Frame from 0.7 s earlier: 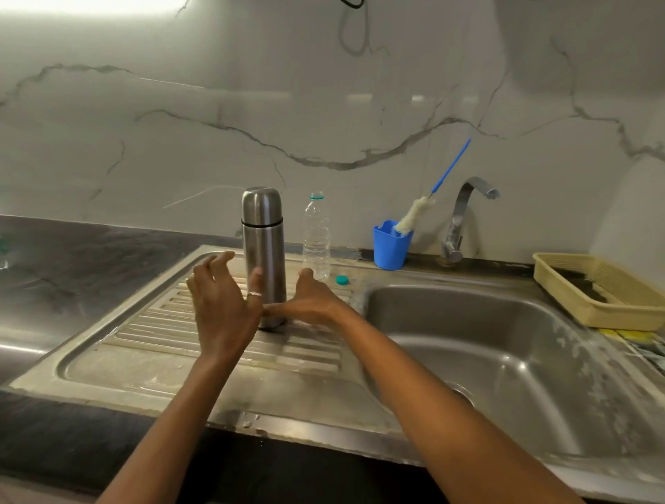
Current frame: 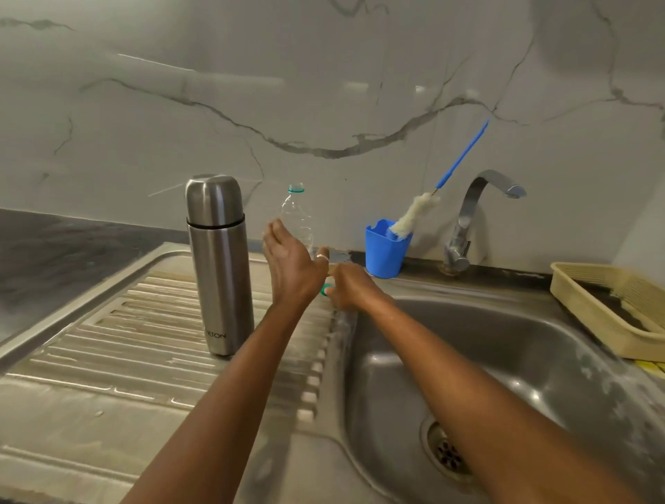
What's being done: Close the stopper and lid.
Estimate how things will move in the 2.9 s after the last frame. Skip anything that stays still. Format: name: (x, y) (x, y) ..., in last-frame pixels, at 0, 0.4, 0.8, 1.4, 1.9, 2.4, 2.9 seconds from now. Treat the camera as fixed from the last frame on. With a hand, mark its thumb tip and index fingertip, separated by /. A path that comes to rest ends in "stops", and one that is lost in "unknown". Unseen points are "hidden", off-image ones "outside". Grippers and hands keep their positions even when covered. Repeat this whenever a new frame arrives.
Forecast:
small teal bottle cap: (326, 290) (324, 287) (304, 175) hidden hidden hidden hidden
right hand: (324, 292)/(322, 274) (328, 292)/(318, 283) (312, 183)/(300, 169) (284, 186)/(306, 191) (286, 183)/(308, 194) (297, 182)/(306, 187) (274, 165)/(311, 189)

